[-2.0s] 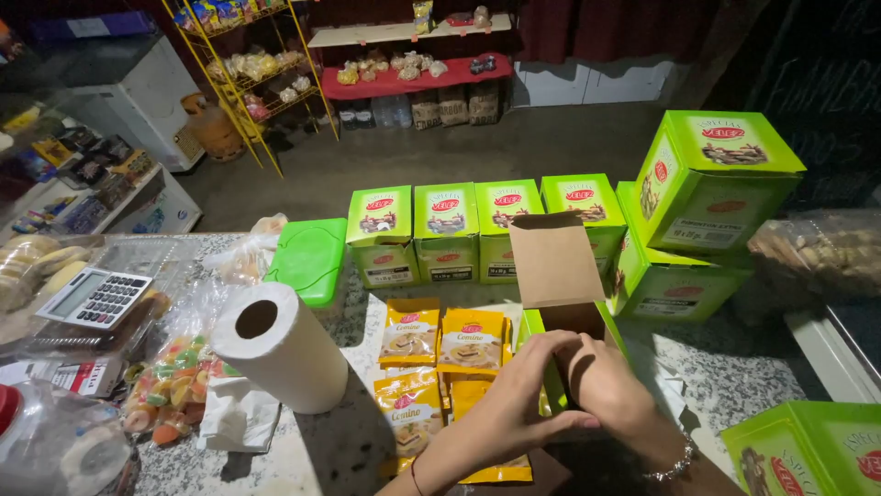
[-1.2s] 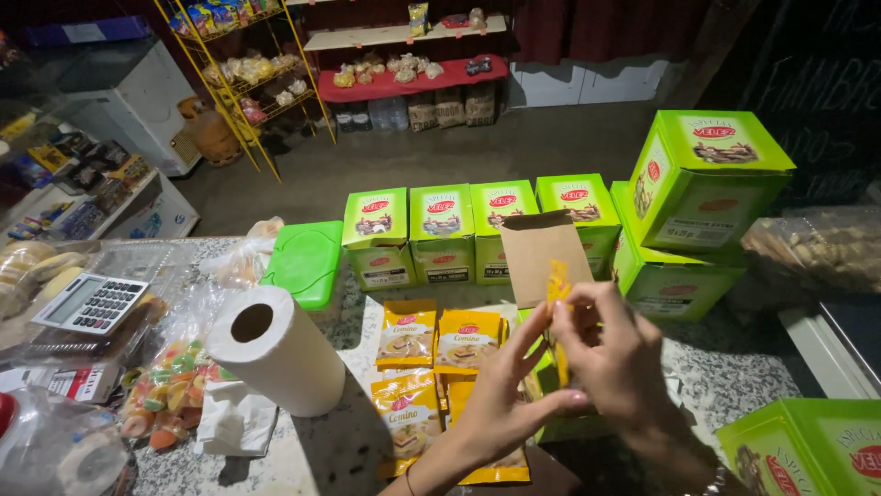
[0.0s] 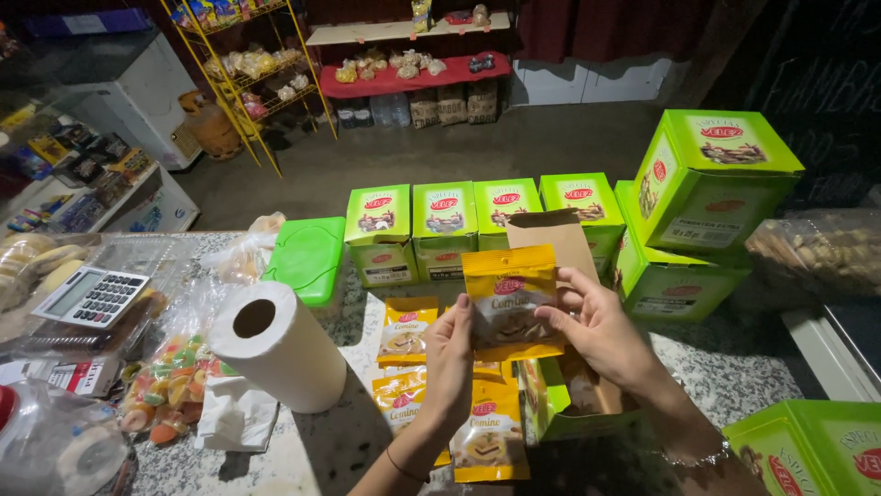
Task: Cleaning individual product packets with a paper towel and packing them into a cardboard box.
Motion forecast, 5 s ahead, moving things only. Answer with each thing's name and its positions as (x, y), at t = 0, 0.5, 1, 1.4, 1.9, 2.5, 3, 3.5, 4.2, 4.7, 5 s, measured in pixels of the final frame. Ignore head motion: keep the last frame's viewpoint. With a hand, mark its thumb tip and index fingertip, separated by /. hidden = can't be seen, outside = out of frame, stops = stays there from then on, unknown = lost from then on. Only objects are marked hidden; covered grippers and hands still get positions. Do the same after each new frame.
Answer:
yellow Comino spice packet: (511, 303) (475, 304) (413, 384) (429, 387) (406, 395) stops
yellow Comino spice packet: (584, 391) (584, 391) (584, 391) (584, 391) hidden hidden hidden (595, 303) (533, 287) (476, 366) (485, 372)
left hand: (465, 301)/(477, 341) (455, 291)/(467, 278) (390, 366)/(378, 341) (410, 366)/(407, 329) (546, 379)/(565, 327) (577, 415)/(564, 330) (570, 413)/(555, 319) (572, 403)/(568, 293) (504, 297)/(508, 295) (443, 386)/(436, 329) (500, 352)/(481, 317)
right hand: (542, 313)/(533, 280) (571, 289)/(559, 264) (579, 287)/(571, 260) (565, 306)/(558, 295) (558, 362)/(558, 357) (597, 425)/(572, 377) (585, 366)/(573, 371) (626, 308)/(610, 276) (627, 292)/(636, 255) (664, 288)/(676, 254) (661, 386)/(659, 355)

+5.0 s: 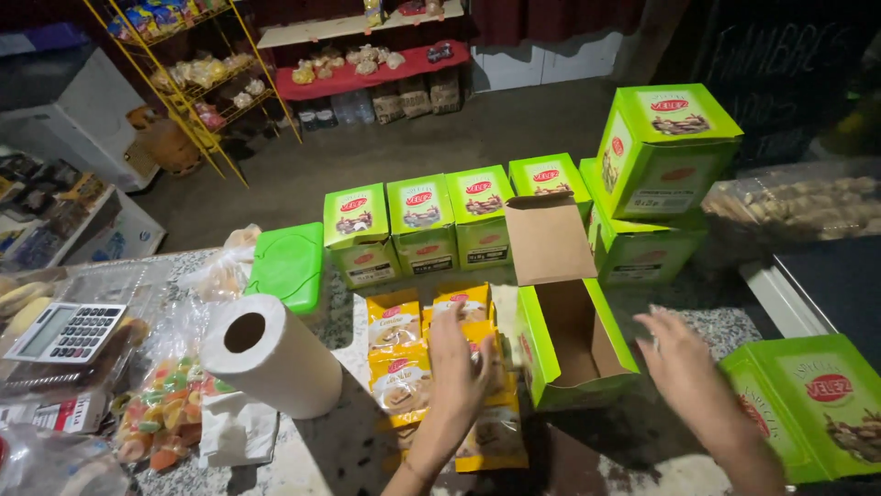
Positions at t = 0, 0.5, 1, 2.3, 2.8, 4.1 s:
white paper towel sheet: (647, 353) (646, 296) (529, 277) (530, 224) (648, 256) hidden
open green cardboard box: (575, 343) (577, 351) (586, 358) (594, 361) stops
left hand: (488, 334)/(467, 303) (560, 287)/(548, 271) (552, 316)/(557, 290) (562, 299)/(545, 259) (558, 293)/(550, 263) (555, 289)/(555, 268)
right hand: (639, 347)/(635, 319) (662, 339)/(650, 309) (567, 308)/(529, 290) (585, 268)/(554, 258) (690, 309)/(655, 266) (614, 377)/(615, 371)

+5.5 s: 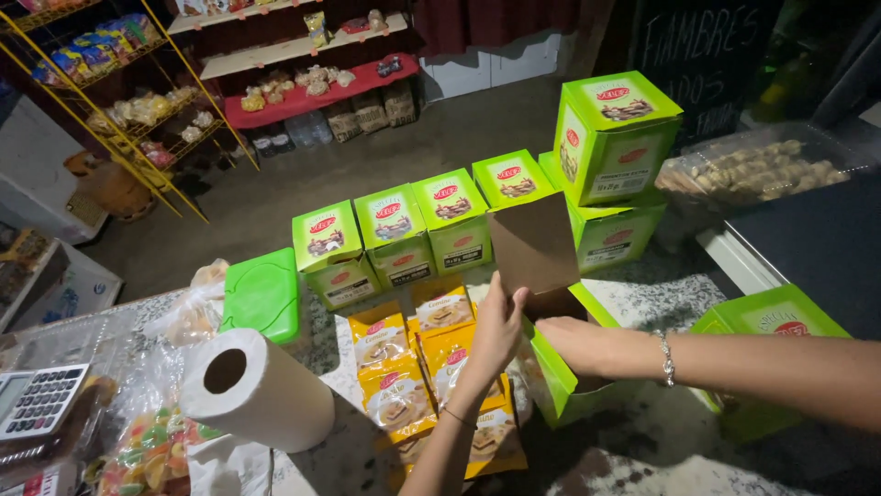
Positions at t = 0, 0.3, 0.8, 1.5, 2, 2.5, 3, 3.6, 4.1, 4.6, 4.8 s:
white paper towel sheet: hidden hidden hidden (597, 367) (536, 275) (594, 219) (561, 272) (509, 256) (510, 270) (494, 271) (502, 289)
left hand: (526, 288)/(518, 269) (522, 288)/(515, 271) (525, 288)/(518, 269) (523, 290)/(511, 274) (530, 293)/(516, 270) (528, 297)/(506, 267) (513, 280)/(476, 253) (511, 288)/(495, 285) (450, 268)/(445, 262) (500, 305)/(478, 246) (501, 311)/(505, 278)
right hand: (566, 341)/(558, 348) (568, 346)/(566, 350) (568, 349)/(570, 345) (591, 356)/(584, 370) (556, 288)/(534, 284) (614, 243)/(598, 239) (581, 287)/(574, 260) (534, 251)/(524, 229) (534, 256)/(555, 267) (530, 287)/(513, 235) (515, 297)/(510, 276)

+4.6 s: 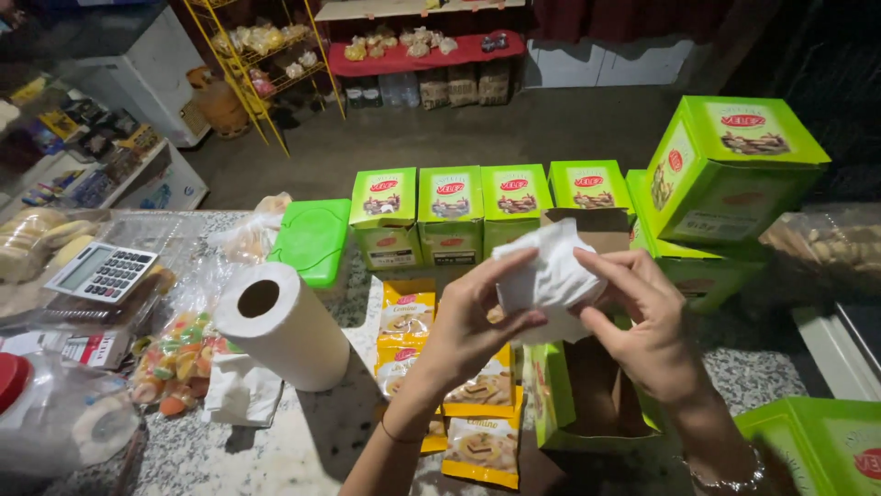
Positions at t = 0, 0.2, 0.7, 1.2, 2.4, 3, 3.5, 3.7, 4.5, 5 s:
yellow Comino spice packet: (486, 379) (486, 379) (486, 379) (491, 380) (518, 268) (494, 259) (519, 261) (534, 265) (567, 258) (599, 266)
white paper towel sheet: (548, 282) (551, 304) (607, 273) (625, 264) (599, 246) (553, 279) (569, 280) (645, 244) (554, 267) (590, 249)
left hand: (544, 321)/(539, 252) (544, 326)/(558, 293) (497, 312)/(469, 317) (492, 367)/(448, 353) (471, 227)/(507, 233) (461, 229)/(525, 229) (469, 231)/(523, 248) (479, 232)/(525, 237) (470, 241)/(569, 248) (512, 249)/(592, 237)
right hand: (582, 311)/(581, 250) (562, 316)/(563, 292) (637, 281)/(649, 239) (651, 279)/(640, 242) (625, 282)/(602, 233) (590, 346)/(528, 306) (558, 321)/(540, 295) (659, 288)/(634, 244) (500, 390)/(509, 286) (539, 339)/(565, 242)

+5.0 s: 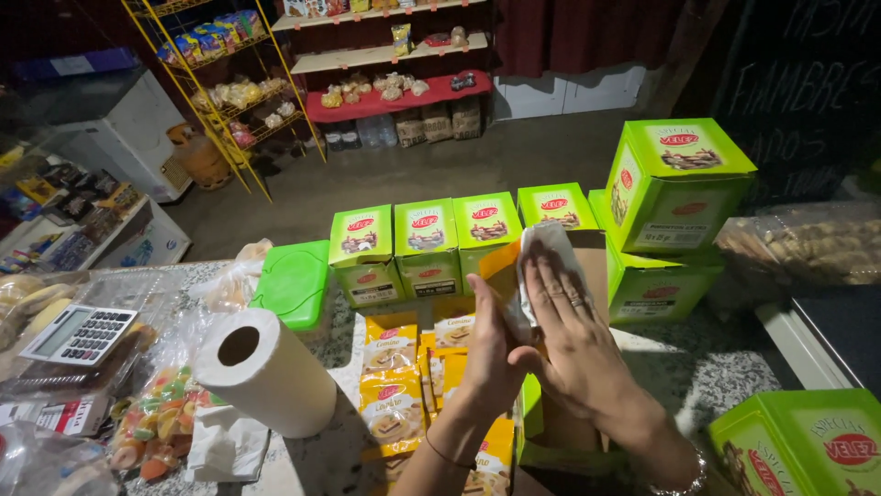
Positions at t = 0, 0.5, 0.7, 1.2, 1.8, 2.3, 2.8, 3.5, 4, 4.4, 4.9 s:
yellow Comino spice packet: (504, 282) (532, 275) (525, 277) (510, 284) (487, 271) (467, 274) (452, 271) (474, 271) (533, 278) (507, 282) (477, 269)
white paper towel sheet: (551, 269) (528, 277) (544, 262) (551, 264) (517, 288) (518, 291) (519, 312) (509, 294) (581, 325) (580, 318) (549, 291)
left hand: (476, 274)/(552, 257) (468, 272)/(537, 255) (508, 282)/(539, 256) (502, 282)/(537, 262) (441, 270)/(483, 239) (419, 269)/(450, 226) (385, 261)/(439, 225) (440, 277)/(461, 229) (537, 280)/(487, 234) (495, 260)/(503, 269) (454, 262)/(502, 264)
right hand: (511, 359)/(529, 264) (510, 397)/(491, 291) (513, 374)/(508, 272) (507, 383)/(516, 270) (474, 407)/(482, 304) (480, 367)/(492, 297) (530, 346)/(489, 335) (498, 356)/(500, 286) (548, 301)/(555, 281) (556, 296)/(560, 286) (536, 345)/(529, 308)

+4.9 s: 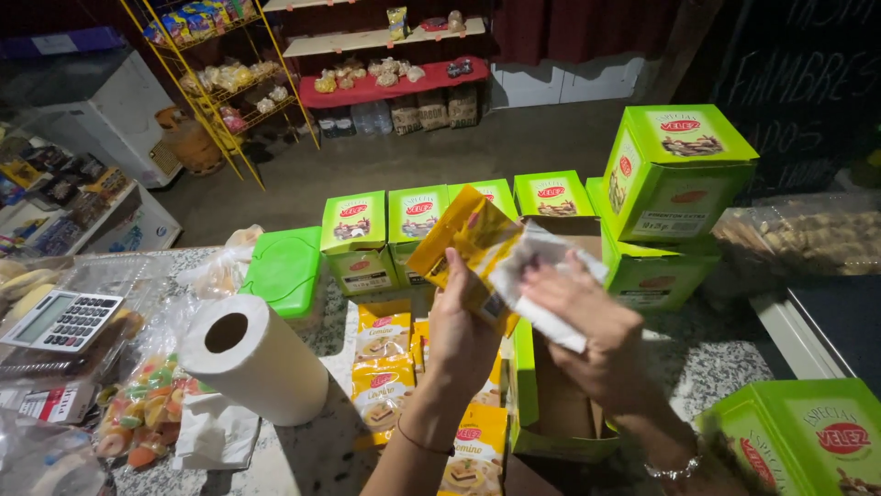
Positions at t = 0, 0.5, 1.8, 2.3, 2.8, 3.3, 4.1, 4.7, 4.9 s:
yellow Comino spice packet: (474, 258) (474, 254) (534, 252) (522, 266) (510, 280) (489, 260) (544, 307) (597, 343) (568, 373)
white paper towel sheet: (546, 281) (533, 293) (533, 273) (544, 264) (550, 259) (533, 280) (572, 297) (606, 286) (567, 317)
left hand: (451, 250)/(499, 253) (449, 252)/(502, 250) (472, 265)/(516, 224) (488, 271)/(547, 250) (485, 271)/(506, 221) (443, 260)/(465, 217) (555, 292)/(506, 234) (488, 270)/(496, 233) (486, 269)/(498, 241)
right hand: (532, 337)/(526, 298) (539, 354)/(508, 314) (501, 355)/(493, 287) (517, 338)/(506, 269) (533, 304)/(542, 237) (503, 341)/(498, 282) (584, 293)/(548, 307) (594, 317)/(594, 281) (566, 347)/(555, 330)

